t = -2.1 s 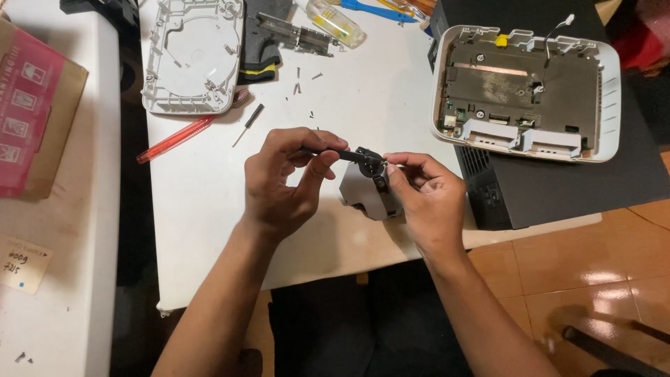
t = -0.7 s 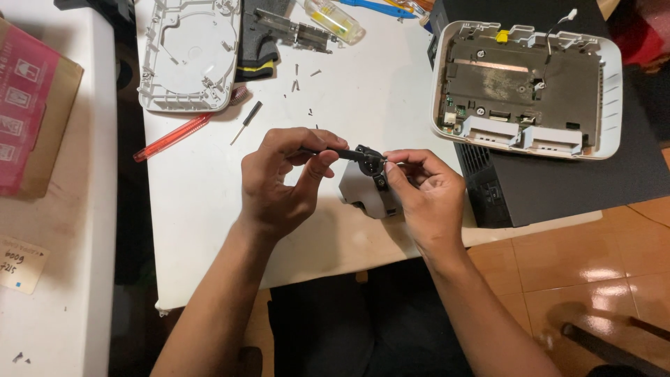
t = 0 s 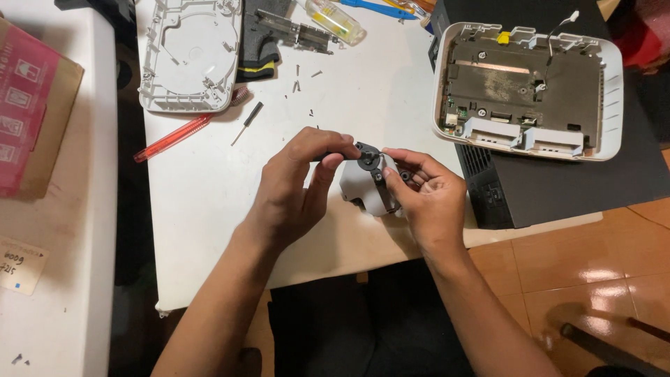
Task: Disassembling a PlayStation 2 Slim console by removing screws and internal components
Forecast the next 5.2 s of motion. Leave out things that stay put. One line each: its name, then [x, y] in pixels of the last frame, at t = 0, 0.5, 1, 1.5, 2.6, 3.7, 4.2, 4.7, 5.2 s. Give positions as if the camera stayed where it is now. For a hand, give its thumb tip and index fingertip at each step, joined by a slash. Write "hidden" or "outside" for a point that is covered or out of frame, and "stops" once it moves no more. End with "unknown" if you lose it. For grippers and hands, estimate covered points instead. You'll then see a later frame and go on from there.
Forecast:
black precision screwdriver: [337, 154] [337, 155] [344, 153] [346, 147] [346, 149] [345, 149] [358, 158] [349, 154] [345, 155]
left hand: [334, 154]/[346, 138] [334, 156]/[327, 149] [339, 148]/[341, 122] [332, 146]/[332, 124] [323, 148]/[327, 128] [351, 154]/[334, 124] [359, 164]/[359, 145] [342, 151]/[341, 130] [334, 152]/[345, 134]

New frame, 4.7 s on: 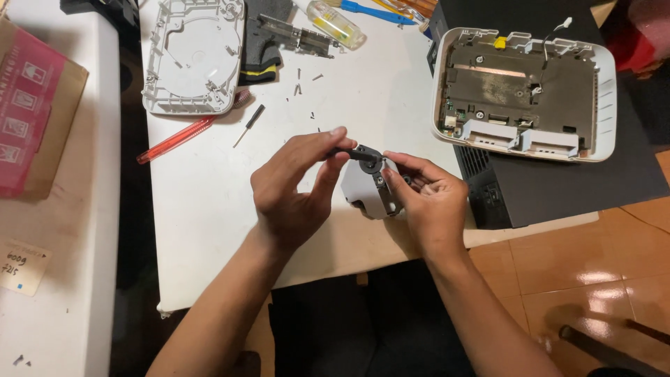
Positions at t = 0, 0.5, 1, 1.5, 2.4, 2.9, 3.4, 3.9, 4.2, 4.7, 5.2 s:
black precision screwdriver: [351, 154] [347, 155] [351, 176] [345, 202] [349, 208] [346, 208] [340, 213] [339, 212] [344, 207] [344, 208] [335, 216]
gray and black optical drive assembly: [372, 185] [373, 186] [387, 175] [387, 169] [382, 174] [380, 178] [376, 181] stops
left hand: [344, 151]/[344, 131] [336, 152]/[347, 135] [359, 177]/[354, 182] [340, 218]/[338, 204] [346, 215]/[352, 206] [346, 215]/[344, 200] [349, 216]/[342, 205] [347, 214]/[342, 204] [340, 208]/[342, 205] [341, 205]/[344, 201] [351, 211]/[339, 202]
right hand: [383, 173]/[389, 154] [382, 174]/[390, 154] [390, 170]/[402, 145] [389, 180]/[400, 165] [375, 181]/[389, 174] [371, 185]/[384, 178] [369, 189]/[383, 181] stops

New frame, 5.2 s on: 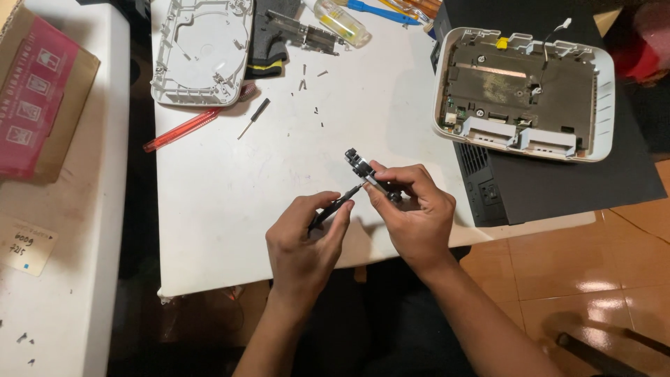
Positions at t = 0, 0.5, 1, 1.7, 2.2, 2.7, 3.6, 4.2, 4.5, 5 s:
black precision screwdriver: [333, 207] [334, 205] [333, 204] [335, 193] [324, 197] [351, 194] [359, 184] [349, 195] stops
left hand: [349, 203]/[338, 194] [347, 203]/[339, 190] [345, 203]/[338, 191] [333, 198]/[335, 181] [323, 200]/[325, 187] [350, 201]/[354, 189] [350, 203]/[355, 188] [346, 203]/[348, 183] [352, 203]/[354, 184] [352, 203]/[354, 183]
right hand: [367, 183]/[377, 177] [364, 181]/[378, 172] [376, 177]/[381, 167] [390, 163]/[392, 160] [397, 163]/[394, 155] [393, 162]/[393, 154] [387, 167]/[390, 157] [380, 176]/[386, 160] [381, 178]/[384, 162] [383, 174]/[383, 164]

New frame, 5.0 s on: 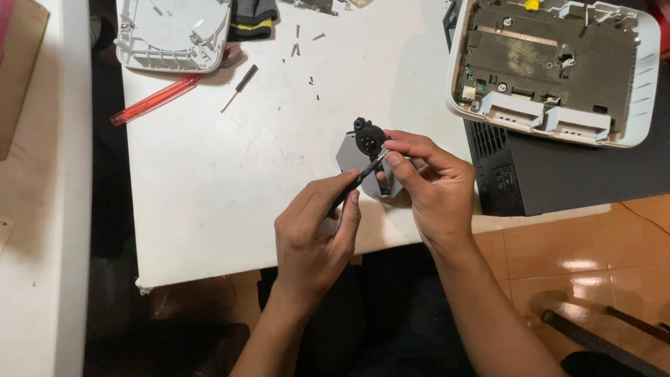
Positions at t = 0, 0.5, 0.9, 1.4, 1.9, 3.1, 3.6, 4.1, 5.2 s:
black precision screwdriver: [355, 182] [365, 152] [400, 163] [375, 136] [331, 94] [343, 114] [350, 129] [366, 140] [356, 123]
gray and black optical drive assembly: [373, 161] [380, 166] [388, 180] [385, 166] [387, 143] [389, 150] [388, 142] [384, 146] [375, 154]
left hand: [353, 191]/[356, 169] [379, 156]/[376, 141] [373, 159]/[399, 145] [378, 139]/[385, 118] [336, 115]/[339, 106] [352, 118]/[355, 115] [371, 128]/[366, 114] [374, 141]/[375, 125] [374, 132]/[368, 124]
right hand: [388, 157]/[387, 146] [389, 151]/[389, 144] [394, 150]/[395, 148] [400, 150]/[397, 140] [405, 176]/[418, 120] [403, 166]/[399, 132] [395, 159]/[388, 132] [382, 160]/[379, 134] [381, 170]/[379, 144]

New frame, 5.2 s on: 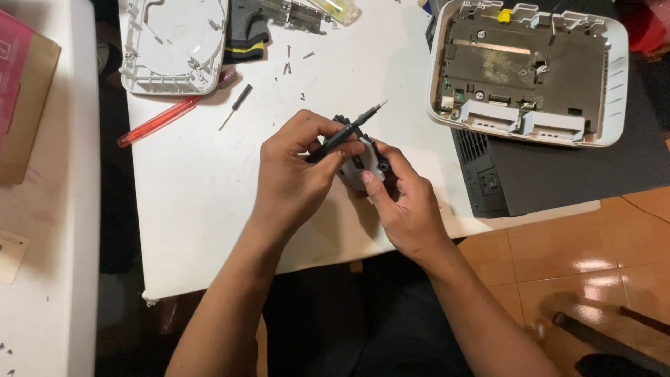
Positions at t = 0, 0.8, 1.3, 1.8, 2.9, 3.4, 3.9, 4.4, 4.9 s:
black precision screwdriver: [341, 135] [341, 126] [329, 111] [284, 104] [311, 122] [312, 119] [321, 125] [318, 122] [317, 128]
gray and black optical drive assembly: [362, 162] [363, 164] [362, 156] [358, 161] [359, 169] [359, 169] [356, 168] [352, 174] [352, 172]
left hand: [360, 143]/[353, 136] [361, 149]/[352, 132] [321, 122]/[333, 88] [306, 112]/[310, 90] [331, 133]/[306, 104] [332, 132]/[311, 100] [333, 131]/[298, 111] [322, 126]/[296, 89] [332, 131]/[304, 101]
right hand: [370, 178]/[367, 153] [368, 170]/[361, 148] [372, 165]/[363, 141] [377, 164]/[369, 126] [369, 172]/[364, 130] [368, 172]/[363, 131] [366, 171]/[363, 131] [361, 175]/[358, 136] [360, 174]/[358, 137]

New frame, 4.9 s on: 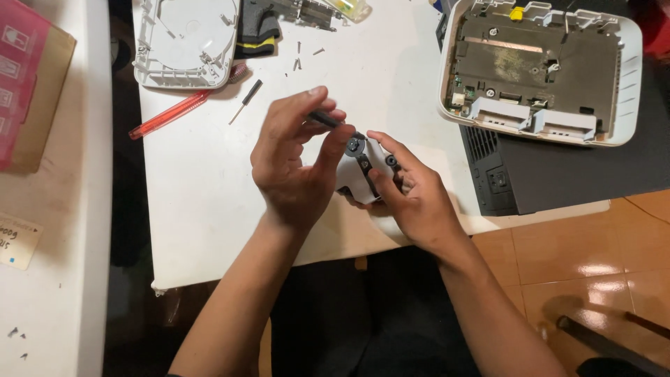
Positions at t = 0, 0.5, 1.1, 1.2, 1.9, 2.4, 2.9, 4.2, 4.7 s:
black precision screwdriver: [331, 123] [336, 121] [332, 117] [332, 119] [335, 118] [340, 121] [335, 124] [244, 93] [314, 111]
gray and black optical drive assembly: [361, 169] [363, 162] [366, 163] [366, 163] [363, 163] [362, 164] [361, 167] [365, 158] [377, 148]
left hand: [345, 126]/[318, 95] [339, 121]/[317, 102] [341, 118]/[295, 78] [336, 122]/[311, 106] [342, 118]/[306, 99] [333, 116]/[312, 93] [337, 120]/[314, 98] [261, 94]/[264, 70] [310, 118]/[310, 108]
right hand: [370, 171]/[368, 134] [373, 165]/[375, 128] [372, 167]/[374, 129] [373, 168]/[374, 130] [369, 168]/[372, 130] [370, 170]/[371, 130] [370, 173]/[370, 134] [383, 168]/[384, 126] [391, 161]/[400, 118]

